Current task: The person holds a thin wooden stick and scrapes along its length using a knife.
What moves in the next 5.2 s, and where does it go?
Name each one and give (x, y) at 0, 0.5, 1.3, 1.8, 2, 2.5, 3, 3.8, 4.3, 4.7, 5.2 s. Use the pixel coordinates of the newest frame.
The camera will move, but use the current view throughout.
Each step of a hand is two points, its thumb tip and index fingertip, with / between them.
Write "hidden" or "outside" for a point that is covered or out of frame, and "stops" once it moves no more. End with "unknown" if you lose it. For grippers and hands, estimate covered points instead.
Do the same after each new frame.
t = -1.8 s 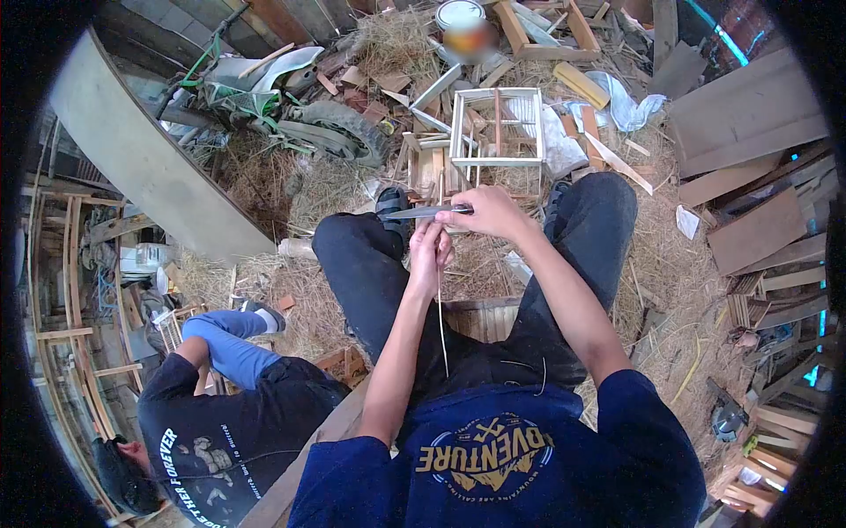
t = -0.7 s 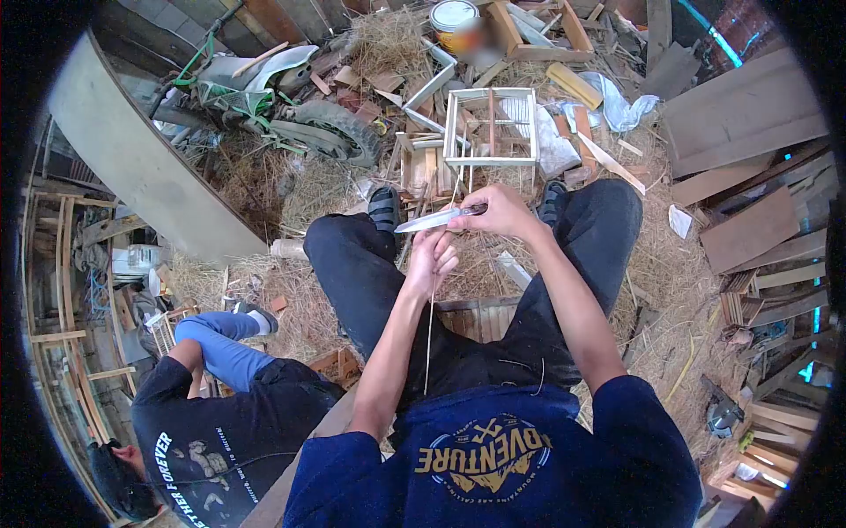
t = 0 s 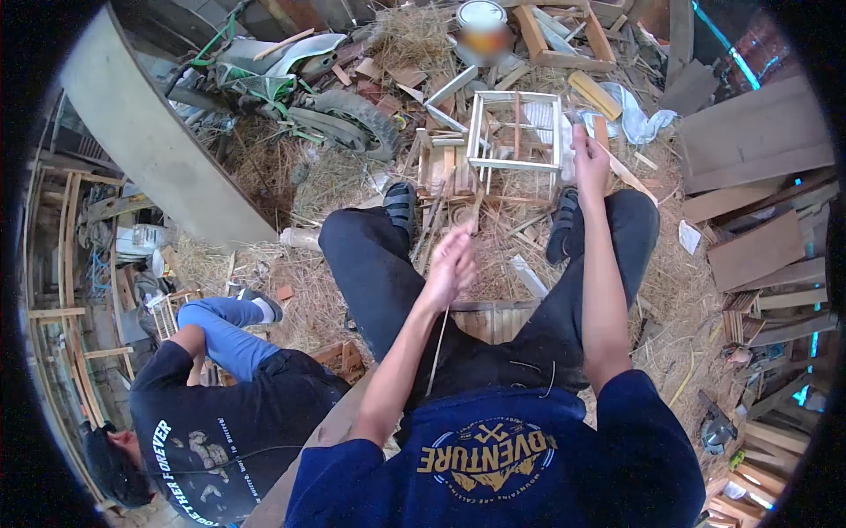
knife with dark handle: (568, 128) (471, 176) (455, 206) (457, 213) (457, 217) (526, 148) (474, 167) (449, 204) (445, 216) stops
left hand: (463, 237)/(474, 224) (457, 219)/(457, 203) (458, 222)/(463, 213) (456, 222)/(466, 219) (454, 224)/(461, 226) (461, 235)/(471, 222) (454, 219)/(466, 211) (449, 218)/(451, 208) (449, 222)/(449, 202) (450, 221)/(456, 212) (453, 222)/(462, 225)
right hand: (576, 131)/(571, 146) (488, 187)/(495, 185) (477, 213)/(477, 208) (476, 218)/(474, 211) (476, 219)/(474, 210) (534, 163)/(535, 162) (489, 179)/(496, 177) (463, 209)/(476, 207) (461, 220)/(471, 212) stops

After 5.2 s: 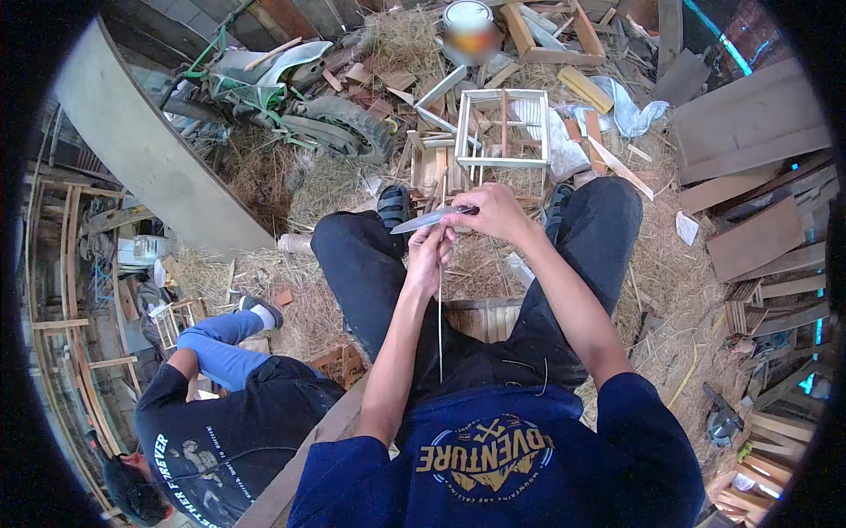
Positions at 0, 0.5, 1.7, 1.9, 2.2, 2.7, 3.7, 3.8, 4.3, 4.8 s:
knife with dark handle: (435, 216) (432, 220) (508, 140) (483, 168) (456, 186) (434, 214) (476, 162) (456, 183) (442, 215) (504, 147)
left hand: (439, 221)/(448, 224) (441, 224)/(448, 229) (454, 225)/(458, 214) (438, 216)/(450, 207) (446, 220)/(455, 210) (437, 222)/(443, 221) (441, 222)/(450, 212) (441, 221)/(450, 214) (443, 224)/(451, 222) (438, 225)/(442, 213)
right hand: (447, 223)/(457, 210) (444, 225)/(453, 214) (515, 152)/(527, 154) (493, 179)/(510, 175) (467, 195)/(482, 187) (447, 221)/(458, 208) (483, 176)/(491, 174) (473, 194)/(482, 189) (457, 220)/(468, 208) (511, 156)/(524, 161)

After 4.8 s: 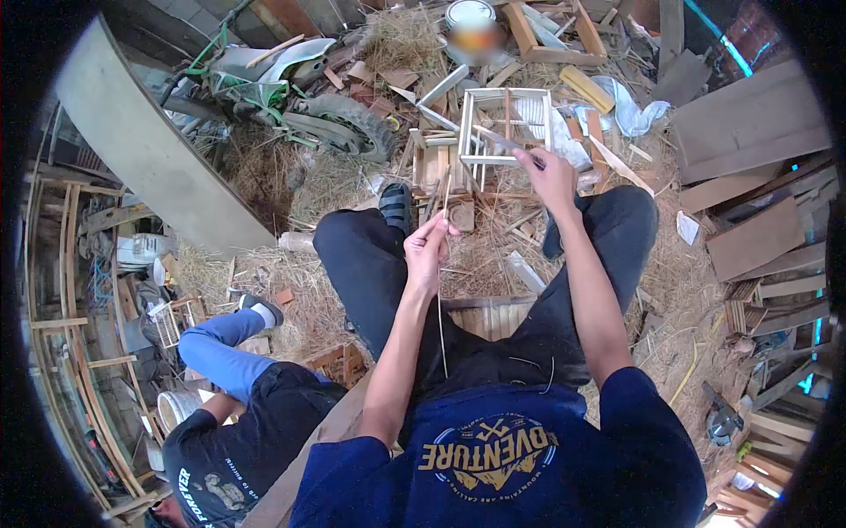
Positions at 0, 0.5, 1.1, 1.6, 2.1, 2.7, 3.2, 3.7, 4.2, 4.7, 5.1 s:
knife with dark handle: (509, 145) (443, 211) (496, 168) (493, 161) (482, 195) (492, 158) (486, 162) (513, 150) (512, 154) (461, 185) (441, 220)
thin wooden stick: (438, 271) (442, 270) (458, 268) (457, 278) (385, 200) (467, 144) (473, 147) (497, 150) (497, 151) (451, 137) (452, 133)
left hand: (443, 223)/(447, 211) (452, 221)/(460, 223) (463, 223)/(470, 211) (473, 226)/(480, 215) (453, 213)/(459, 202) (459, 217)/(468, 228) (466, 221)/(476, 231) (474, 229)/(484, 236) (475, 230)/(481, 233) (447, 217)/(453, 219) (453, 222)/(456, 218)
right hand: (516, 155)/(528, 160) (454, 219)/(465, 212) (485, 180)/(488, 185) (490, 187)/(491, 186) (487, 220)/(492, 225) (482, 177)/(485, 184) (472, 183)/(477, 188) (494, 168)/(496, 173) (493, 171)/(495, 177) (461, 200)/(466, 200) (451, 228)/(467, 218)

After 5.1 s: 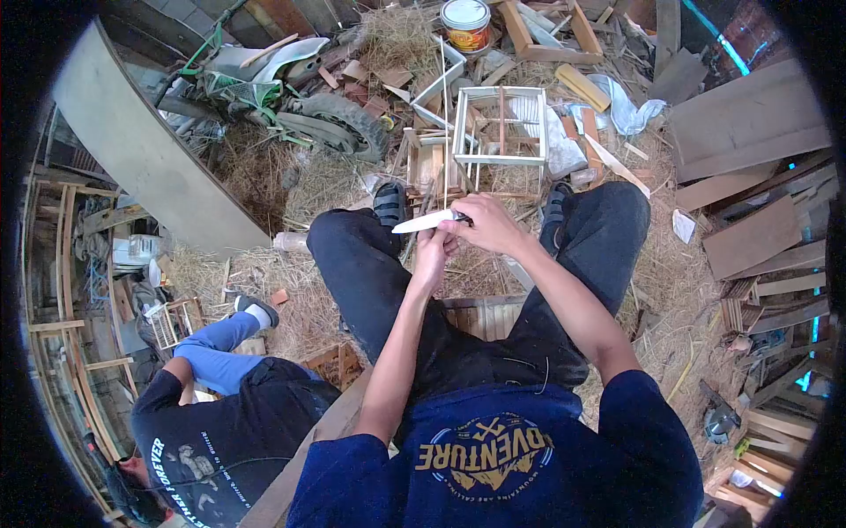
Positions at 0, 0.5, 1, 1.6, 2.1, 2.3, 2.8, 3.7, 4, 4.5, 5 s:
knife with dark handle: (434, 219) (437, 222) (442, 215) (518, 126) (433, 230) (436, 230) (439, 234) (503, 133) (454, 192) (445, 184) (431, 193)
thin wooden stick: (446, 132) (459, 136) (467, 133) (468, 151) (449, 130) (448, 129) (461, 132) (482, 166) (458, 138) (443, 129) (433, 137)
left hand: (446, 221)/(449, 217) (448, 225)/(451, 215) (449, 222)/(452, 219) (446, 242)/(452, 243) (446, 228)/(451, 228) (448, 231)/(452, 225) (451, 234)/(452, 222) (452, 255)/(459, 260) (449, 228)/(456, 231) (458, 226)/(464, 230) (447, 223)/(453, 226)
right hand: (444, 228)/(460, 217) (450, 229)/(465, 215) (454, 225)/(472, 207) (523, 140)/(532, 143) (444, 236)/(459, 225) (445, 239)/(461, 227) (451, 241)/(467, 225) (505, 147)/(521, 152) (462, 203)/(471, 194) (451, 194)/(449, 192) (445, 207)/(441, 202)

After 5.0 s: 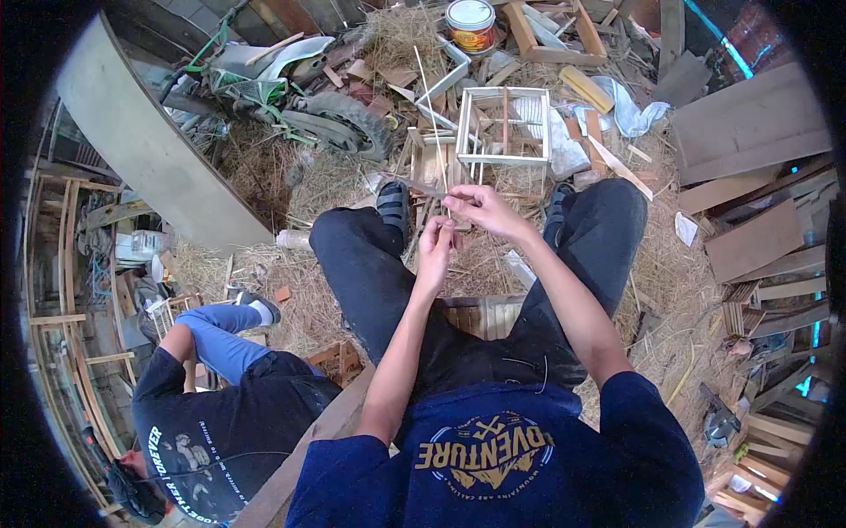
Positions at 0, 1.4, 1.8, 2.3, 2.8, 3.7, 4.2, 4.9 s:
knife with dark handle: (434, 191) (464, 181) (443, 220) (439, 222) (442, 220) (464, 195) (445, 195) (433, 220)
thin wooden stick: (436, 136) (467, 145) (458, 140) (455, 137) (467, 143) (483, 151) (460, 146) (453, 144)
right hand: (447, 205)/(444, 201) (472, 192)/(481, 181) (454, 232)/(460, 214) (448, 235)/(459, 218) (451, 232)/(466, 217) (473, 202)/(483, 190) (451, 208)/(456, 197) (444, 230)/(456, 213)

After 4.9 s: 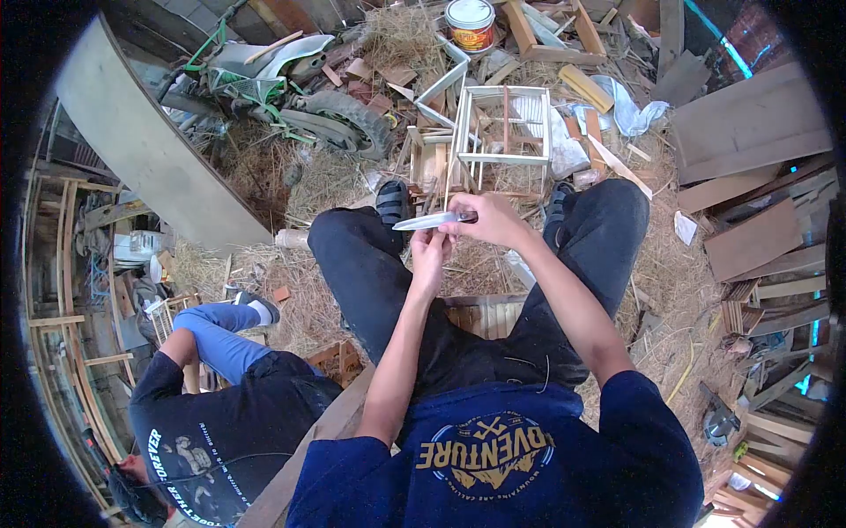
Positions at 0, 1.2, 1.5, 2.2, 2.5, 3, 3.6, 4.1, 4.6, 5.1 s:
knife with dark handle: (435, 219) (443, 224) (447, 216) (497, 153) (464, 183) (450, 184) (448, 194) (503, 147) (446, 213) (439, 226)
thin wooden stick: (455, 143) (464, 147) (459, 147) (459, 152) (445, 147) (462, 153) (460, 155) (456, 162) (453, 158) (448, 234)
right hand: (445, 229)/(458, 212) (454, 234)/(473, 217) (457, 227)/(478, 209) (501, 168)/(520, 169) (472, 196)/(493, 188) (455, 203)/(472, 189) (454, 208)/(469, 209) (505, 158)/(512, 164) (457, 223)/(477, 218) (448, 236)/(462, 228)

